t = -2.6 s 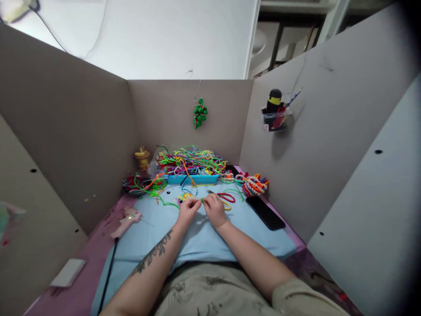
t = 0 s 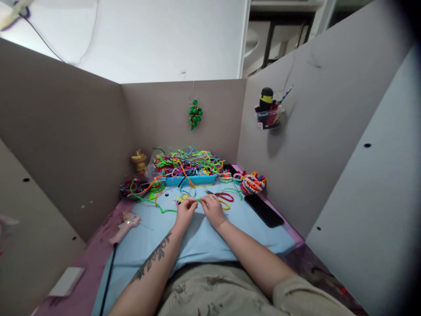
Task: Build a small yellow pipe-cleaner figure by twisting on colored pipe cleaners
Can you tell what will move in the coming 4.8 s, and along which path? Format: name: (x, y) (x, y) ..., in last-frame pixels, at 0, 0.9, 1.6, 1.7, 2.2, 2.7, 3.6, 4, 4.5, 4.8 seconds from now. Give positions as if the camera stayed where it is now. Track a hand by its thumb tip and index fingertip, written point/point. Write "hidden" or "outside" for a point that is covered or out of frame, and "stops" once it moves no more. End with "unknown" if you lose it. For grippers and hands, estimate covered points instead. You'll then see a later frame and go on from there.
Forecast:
left hand: (198, 203)/(198, 203) (197, 201)/(198, 204) (196, 202)/(193, 197) (196, 203)/(192, 197) (197, 203)/(193, 195) (198, 203)/(198, 205) stops

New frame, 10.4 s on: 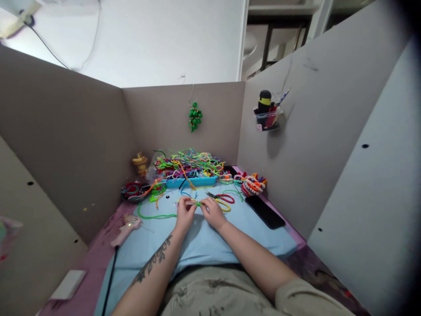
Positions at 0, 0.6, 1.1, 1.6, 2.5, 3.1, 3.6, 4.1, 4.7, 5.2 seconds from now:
left hand: (197, 205)/(190, 199) (196, 203)/(197, 204) (200, 205)/(198, 205) (198, 204)/(197, 202) (196, 204)/(197, 203) (198, 204)/(197, 203) (198, 204)/(195, 201) (197, 204)/(192, 198) (197, 204)/(197, 203) (199, 205)/(196, 207)

